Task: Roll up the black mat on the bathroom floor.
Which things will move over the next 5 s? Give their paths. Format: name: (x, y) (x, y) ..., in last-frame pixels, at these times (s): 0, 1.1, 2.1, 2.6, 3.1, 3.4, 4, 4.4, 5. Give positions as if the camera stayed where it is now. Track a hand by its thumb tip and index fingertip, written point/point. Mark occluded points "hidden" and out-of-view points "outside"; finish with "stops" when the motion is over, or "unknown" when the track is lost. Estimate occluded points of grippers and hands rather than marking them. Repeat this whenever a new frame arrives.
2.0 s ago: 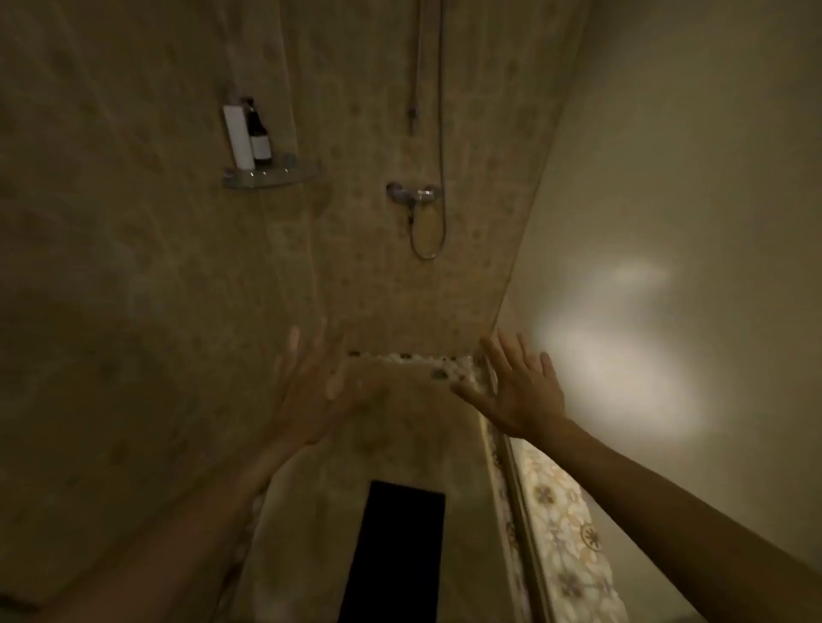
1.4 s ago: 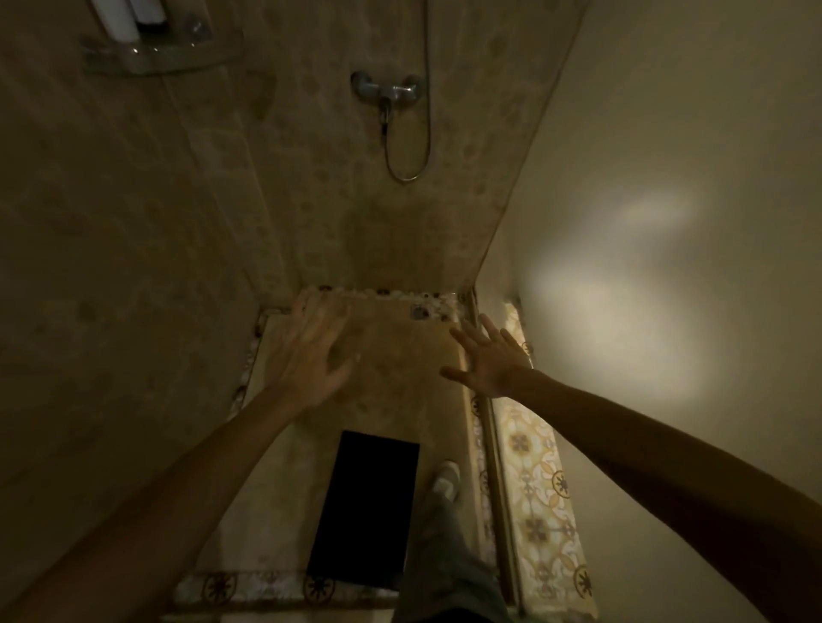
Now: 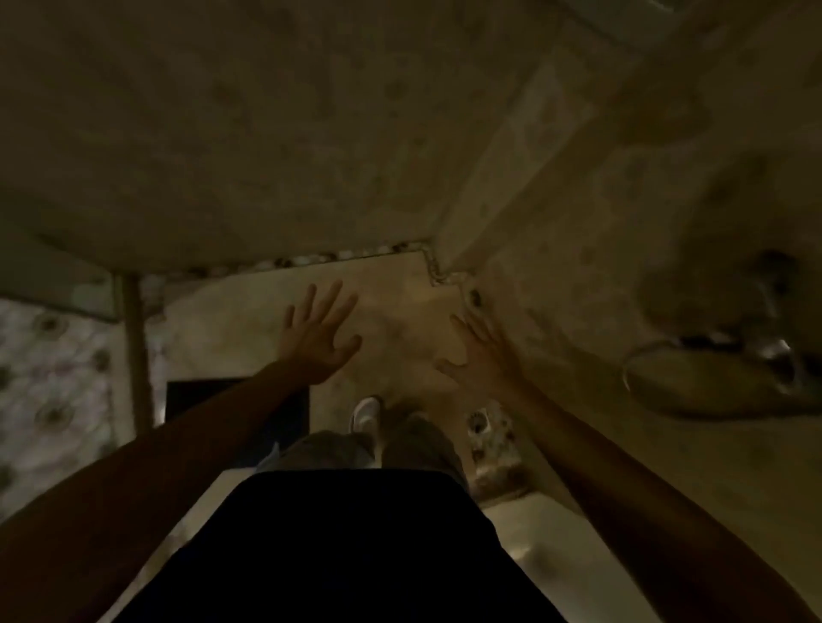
left hand: (361, 338)/(353, 293) (298, 436)/(270, 434) (306, 444)/(299, 436) (298, 453)/(286, 432) (306, 437)/(294, 425) (302, 432)/(294, 427) (307, 426)/(292, 417) (299, 426)/(289, 418) (297, 424)/(283, 420)
right hand: (433, 360)/(454, 313) (294, 374)/(268, 360) (307, 390)/(303, 392) (295, 385)/(291, 398) (292, 384)/(289, 392) (294, 389)/(287, 398) (300, 395)/(291, 398) (299, 396)/(289, 399) (292, 398)/(283, 401)

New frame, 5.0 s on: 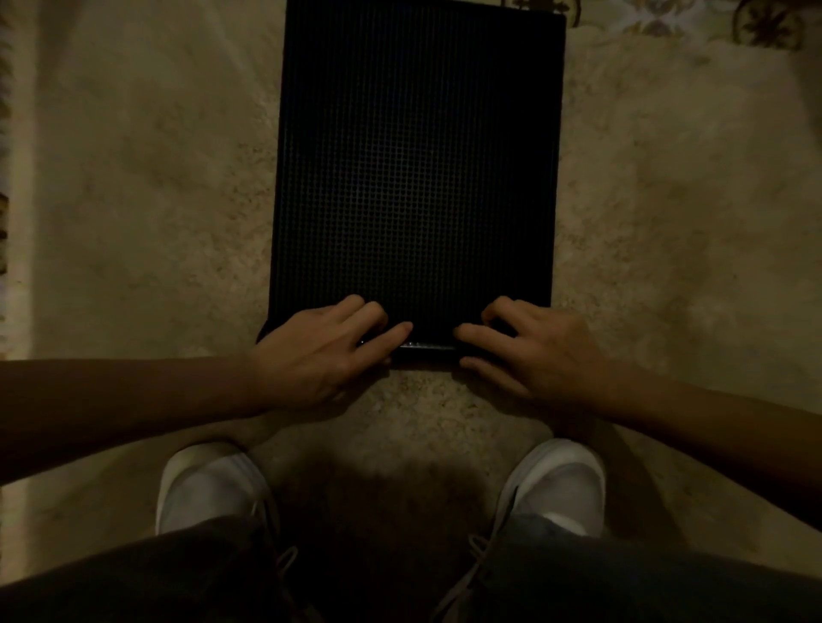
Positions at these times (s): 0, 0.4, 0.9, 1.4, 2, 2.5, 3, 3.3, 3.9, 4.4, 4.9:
black rubber mat: (416, 182) (417, 180) (417, 175) (418, 164) (417, 150) (418, 138) (417, 137) (419, 131) (421, 117) (425, 107) (429, 98)
left hand: (381, 358)/(404, 313) (380, 339)/(418, 304) (389, 334)/(408, 291) (399, 317)/(411, 268) (397, 282)/(390, 249) (407, 243)/(385, 225) (410, 231)/(386, 209) (415, 203)/(390, 197) (406, 173)/(377, 162) (413, 121)/(380, 123) (434, 109)/(402, 109)
right hand: (468, 355)/(464, 323) (472, 304)/(492, 311) (477, 275)/(500, 290) (467, 256)/(480, 250) (429, 243)/(440, 248) (422, 238)/(437, 221) (433, 194)/(443, 210) (432, 193)/(447, 200) (435, 151)/(459, 164) (452, 119)/(466, 133) (451, 98)/(466, 108)

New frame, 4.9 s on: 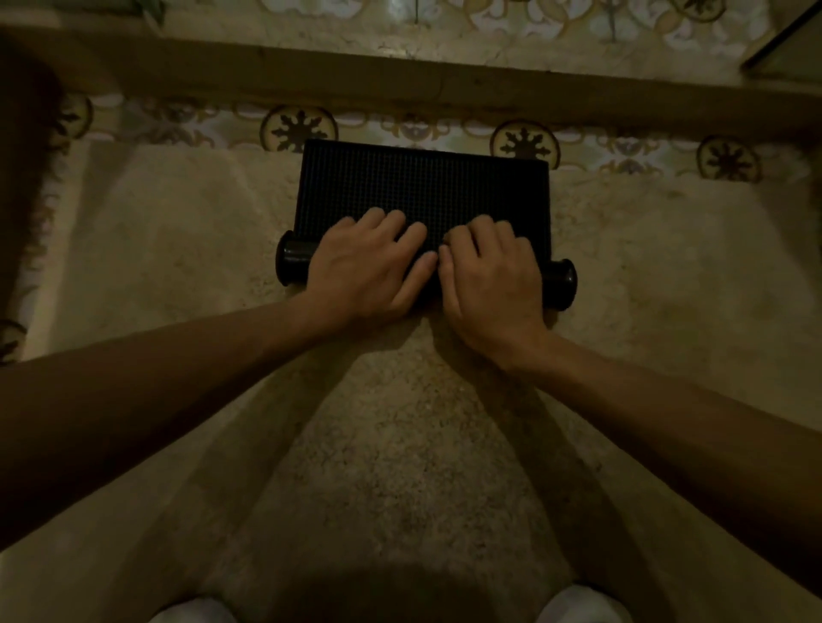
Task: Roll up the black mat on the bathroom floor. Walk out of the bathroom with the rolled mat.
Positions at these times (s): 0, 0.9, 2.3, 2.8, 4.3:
black rubber mat: (428, 231) (431, 206) (433, 155) (435, 154) hidden
left hand: (433, 252)/(404, 248) (422, 193)/(396, 181) (432, 113)/(401, 132) (429, 181)/(413, 128) unknown
right hand: (448, 242)/(463, 246) (449, 181)/(465, 191) (439, 124)/(468, 133) (441, 193)/(465, 139) unknown

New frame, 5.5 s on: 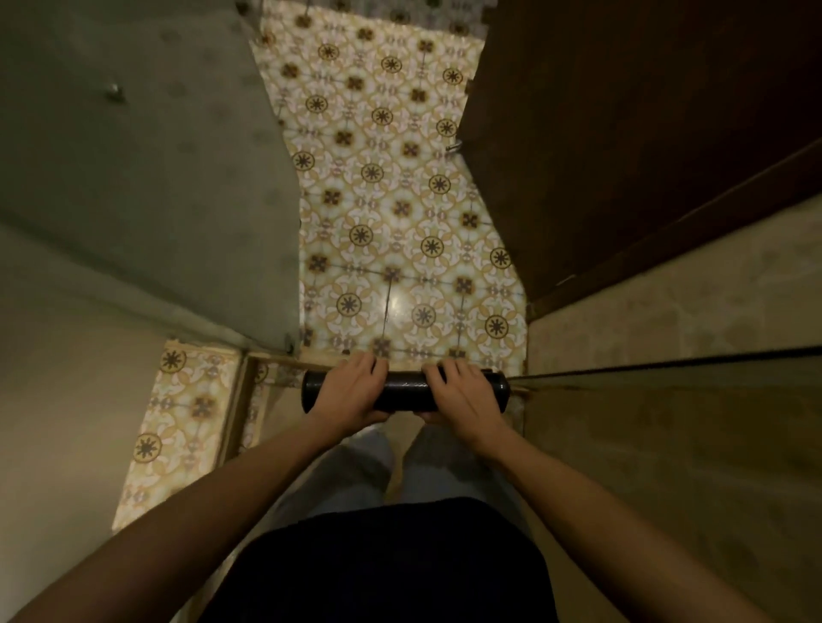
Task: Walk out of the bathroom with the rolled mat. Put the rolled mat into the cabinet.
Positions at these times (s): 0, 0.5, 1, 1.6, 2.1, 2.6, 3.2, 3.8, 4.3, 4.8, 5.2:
black rubber mat: (405, 390) (415, 231) (427, 96) outside outside outside outside outside outside outside outside
left hand: (389, 413)/(381, 373) (403, 251)/(392, 220) (421, 110)/(405, 90) outside outside outside outside outside outside outside outside
right hand: (427, 424)/(436, 381) (432, 252)/(437, 221) (444, 114)/(447, 88) outside outside outside outside outside outside outside outside

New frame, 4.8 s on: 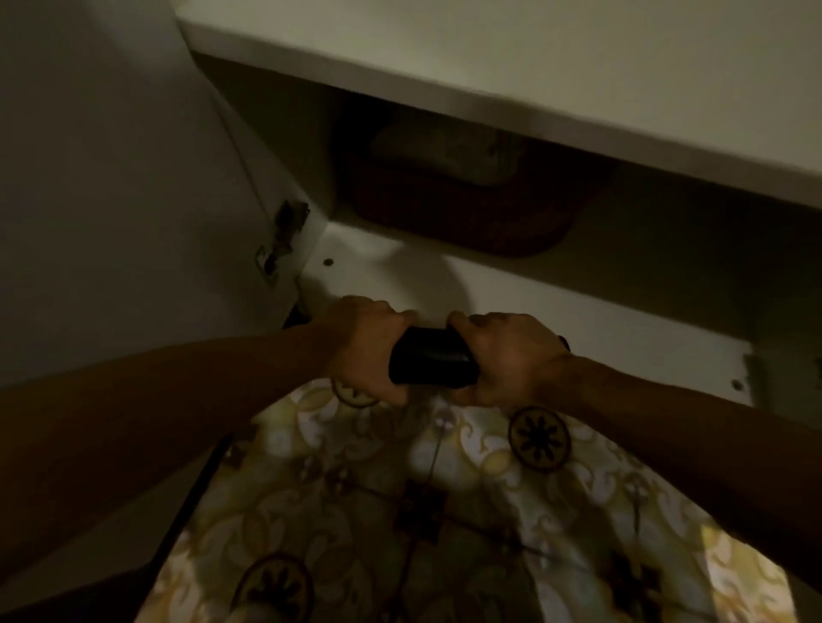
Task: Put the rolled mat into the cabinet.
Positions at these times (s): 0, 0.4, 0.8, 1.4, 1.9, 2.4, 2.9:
black rubber mat: (434, 357) (433, 309) (414, 282) (429, 282) (427, 267) (430, 274) (430, 275)
left hand: (404, 399)/(405, 339) (404, 347)/(423, 279) (378, 305)/(402, 255) (364, 279)/(403, 233) (364, 270)/(398, 224) (383, 293)/(412, 223) (389, 294)/(413, 218)
right hand: (450, 393)/(456, 337) (450, 343)/(453, 289) (422, 317)/(432, 265) (470, 323)/(470, 252) (467, 300)/(466, 237) (472, 328)/(458, 238) (472, 333)/(455, 241)

